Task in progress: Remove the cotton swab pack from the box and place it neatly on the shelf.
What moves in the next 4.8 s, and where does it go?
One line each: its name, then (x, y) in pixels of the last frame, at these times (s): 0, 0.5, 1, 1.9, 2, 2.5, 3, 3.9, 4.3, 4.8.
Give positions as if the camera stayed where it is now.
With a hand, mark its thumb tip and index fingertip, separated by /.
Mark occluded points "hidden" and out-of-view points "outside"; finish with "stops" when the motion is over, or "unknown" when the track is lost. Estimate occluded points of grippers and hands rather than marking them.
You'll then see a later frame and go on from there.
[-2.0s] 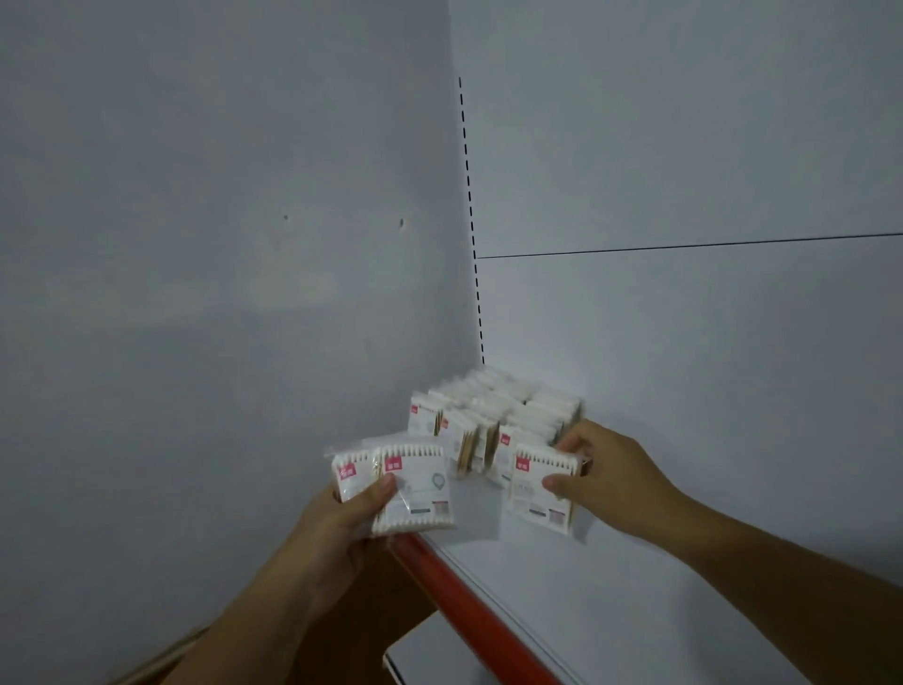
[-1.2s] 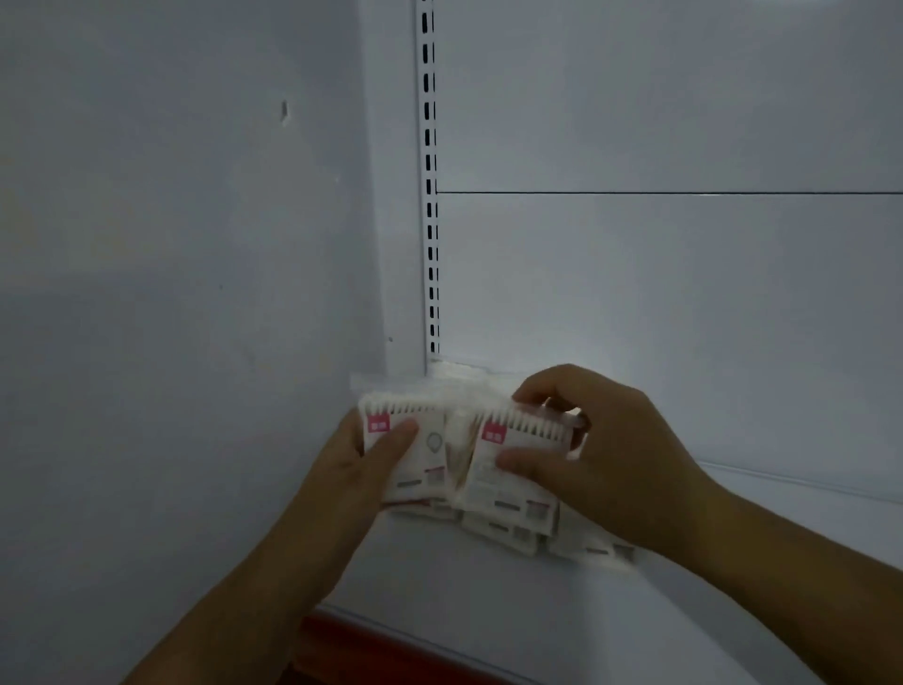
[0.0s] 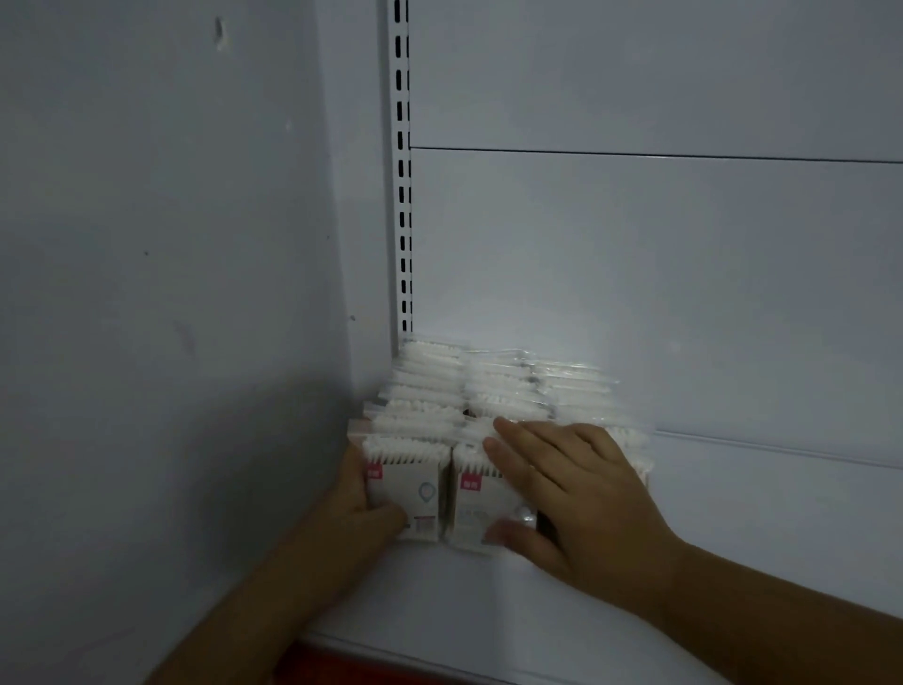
cotton swab pack with pink logo: (491, 501) (504, 516) stops
cotton swab pack with pink logo: (405, 490) hidden hidden hidden hidden hidden hidden hidden hidden (429, 512)
left hand: (397, 522)/(403, 457) (883, 437)/(781, 366) unknown
right hand: (485, 521)/(490, 443) outside unknown

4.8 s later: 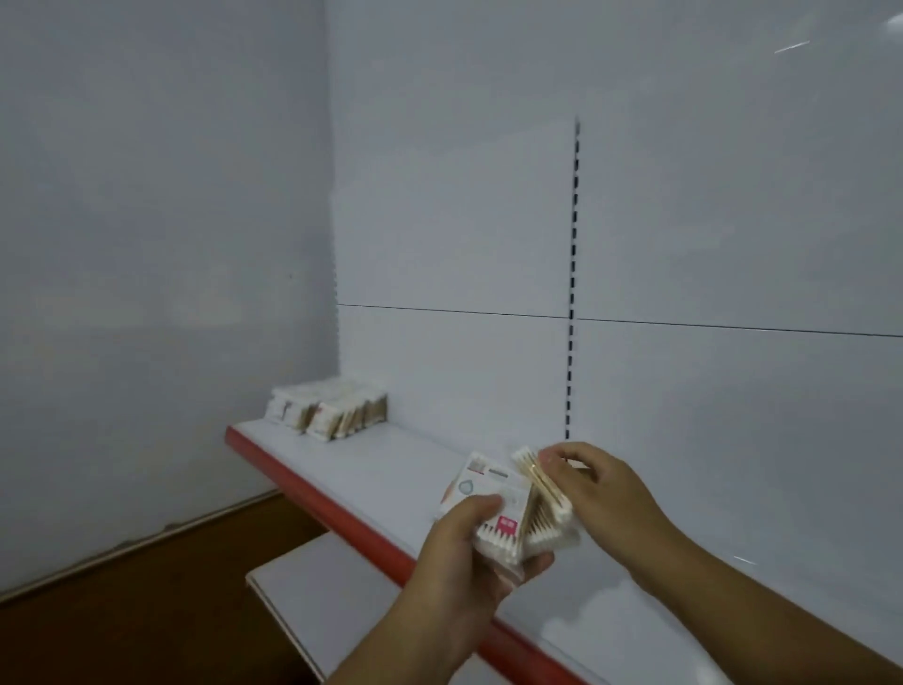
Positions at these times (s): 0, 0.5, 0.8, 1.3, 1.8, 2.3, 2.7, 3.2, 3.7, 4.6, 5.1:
cotton swab pack with pink logo: (488, 506) (266, 448) (215, 409) (246, 394) (242, 381) (244, 387) (256, 402) (261, 405) hidden hidden hidden
cotton swab pack with pink logo: (545, 528) (294, 468) (236, 432) (264, 413) (281, 392) (290, 390) (280, 391) (283, 416) stops
cotton swab pack with pink logo: (545, 483) (363, 410) (331, 397) (306, 423) stops
left hand: (513, 514)/(521, 485) (275, 453)/(279, 442) (221, 414)/(227, 416) (246, 397)/(260, 398) (244, 388)/(260, 378) (252, 390)/(257, 378) (265, 398)/(275, 388) (264, 407)/(271, 397) (297, 377)/(313, 359) outside unknown
right hand: (535, 449)/(533, 461) (373, 406)/(362, 405) (340, 396)/(334, 374) (307, 426)/(317, 411) (285, 381)/(284, 375) (283, 393)/(286, 379) (273, 378)/(288, 376) (270, 399)/(285, 391) (374, 430)/(396, 428) unknown

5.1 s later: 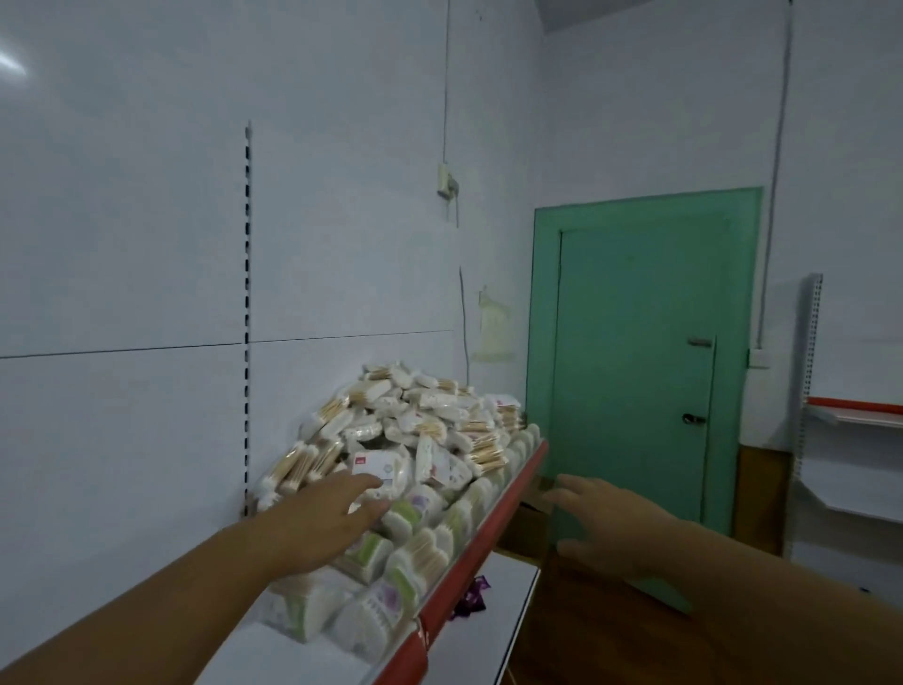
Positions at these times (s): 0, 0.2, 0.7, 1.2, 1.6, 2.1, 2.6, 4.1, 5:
cotton swab pack with pink logo: hidden hidden hidden (404, 381) (161, 623) hidden hidden hidden hidden
cotton swab pack with pink logo: hidden hidden (450, 400) (457, 366) (248, 550) hidden hidden hidden hidden
left hand: (389, 497)/(387, 473) (431, 453)/(432, 433) (438, 405)/(436, 383) (381, 399)/(418, 371) (204, 629)/(134, 588) unknown
right hand: (551, 546)/(528, 486) (522, 482)/(498, 443) (452, 417)/(453, 394) (465, 386)/(458, 359) (308, 531)/(223, 531) unknown

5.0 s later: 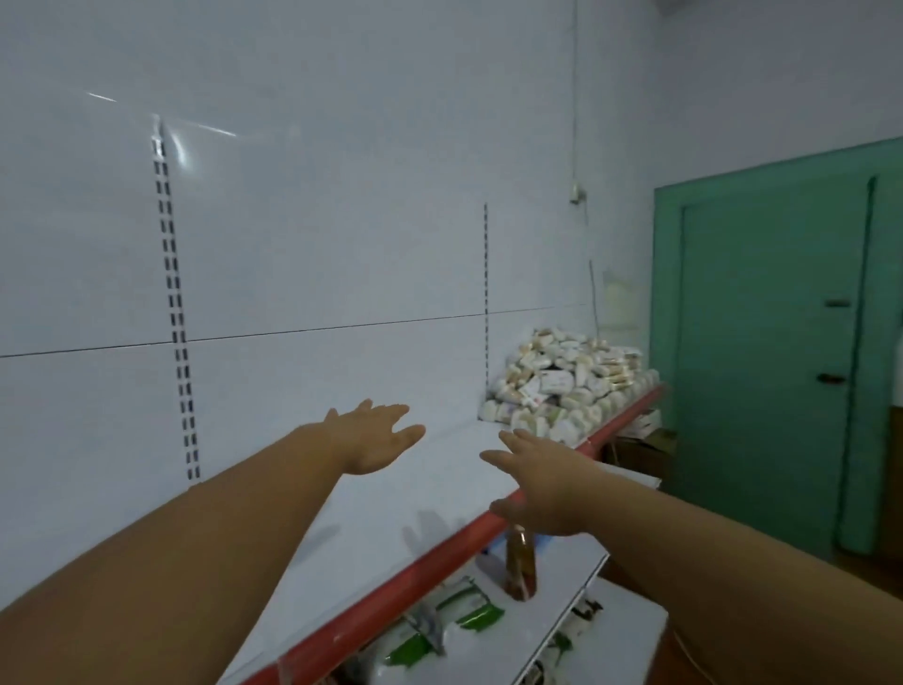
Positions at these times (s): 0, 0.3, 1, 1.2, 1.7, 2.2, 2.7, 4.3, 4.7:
cotton swab pack with pink logo: hidden hidden hidden hidden hidden hidden (540, 315) outside outside
cotton swab pack with pink logo: hidden hidden hidden hidden (557, 327) (560, 319) (523, 336) hidden hidden
left hand: (417, 425)/(405, 405) (514, 430)/(501, 416) (556, 377)/(552, 375) (553, 371)/(554, 366) (540, 344)/(545, 341) (542, 307)/(546, 314) (504, 333)/(498, 332) unknown
right hand: (488, 501)/(477, 440) (577, 501)/(565, 458) (633, 409)/(628, 393) (616, 381)/(612, 364) (556, 333)/(554, 316) (558, 333)/(545, 308) (543, 302)/(539, 301) outside outside

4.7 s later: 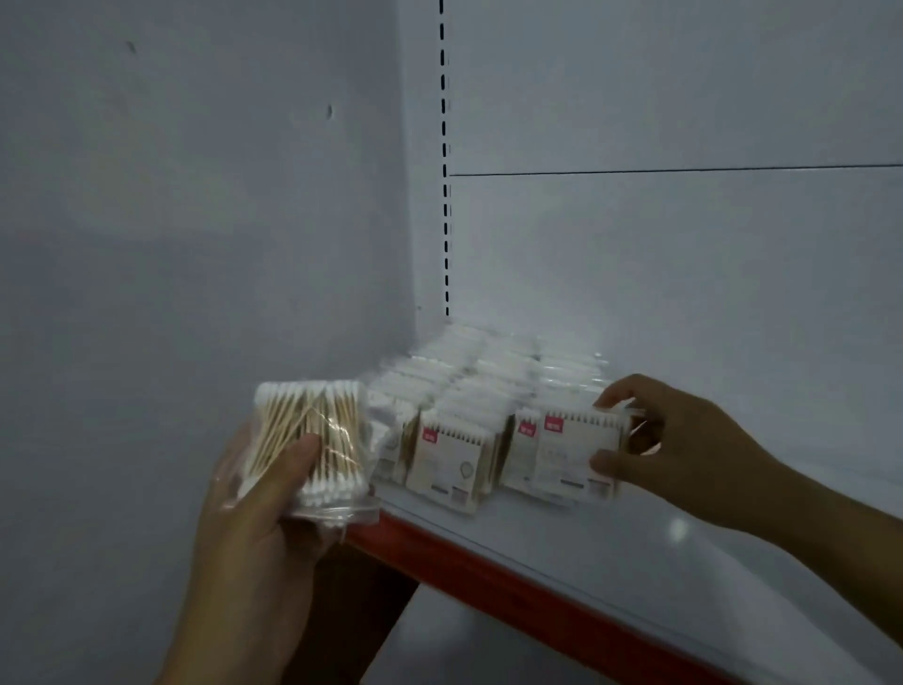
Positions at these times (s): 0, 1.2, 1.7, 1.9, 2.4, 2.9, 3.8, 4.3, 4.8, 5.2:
cotton swab pack with pink logo: (578, 455) (526, 485) stops
cotton swab pack with pink logo: (308, 445) (435, 406) (429, 441) (434, 479) stops
cotton swab pack with pink logo: (336, 506) (323, 461) (339, 411) (367, 442) (362, 448) stops
left hand: (316, 449)/(309, 403) (318, 435)/(335, 408) (326, 395)/(331, 372) (361, 427)/(354, 391) (353, 446)/(361, 403) (498, 378)/(515, 340) unknown
right hand: (587, 464)/(599, 423) (476, 380)/(455, 377) (454, 406)/(449, 407) (438, 443)/(450, 434) (408, 486)/(444, 425) (826, 565)/(825, 465) unknown

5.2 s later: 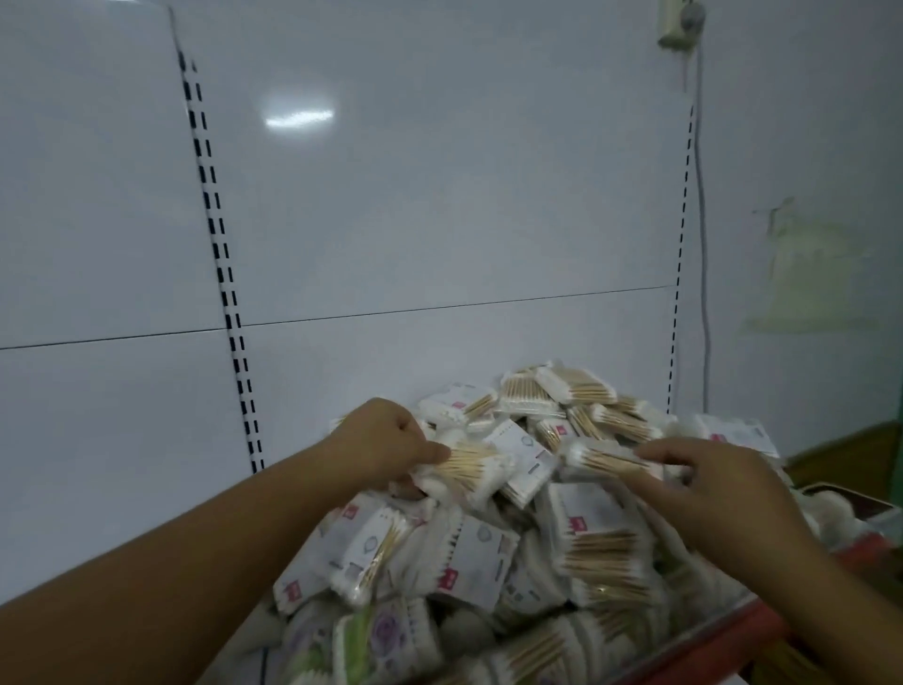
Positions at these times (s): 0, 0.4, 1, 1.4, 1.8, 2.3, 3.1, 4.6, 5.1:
cotton swab pack with pink logo: (463, 469) (46, 564) hidden hidden hidden hidden hidden hidden hidden
cotton swab pack with pink logo: (612, 460) (104, 519) hidden hidden hidden hidden hidden hidden hidden
left hand: (451, 450)/(419, 455) outside/(6, 538) unknown
right hand: (617, 465)/(627, 443) (182, 524)/(196, 498) unknown

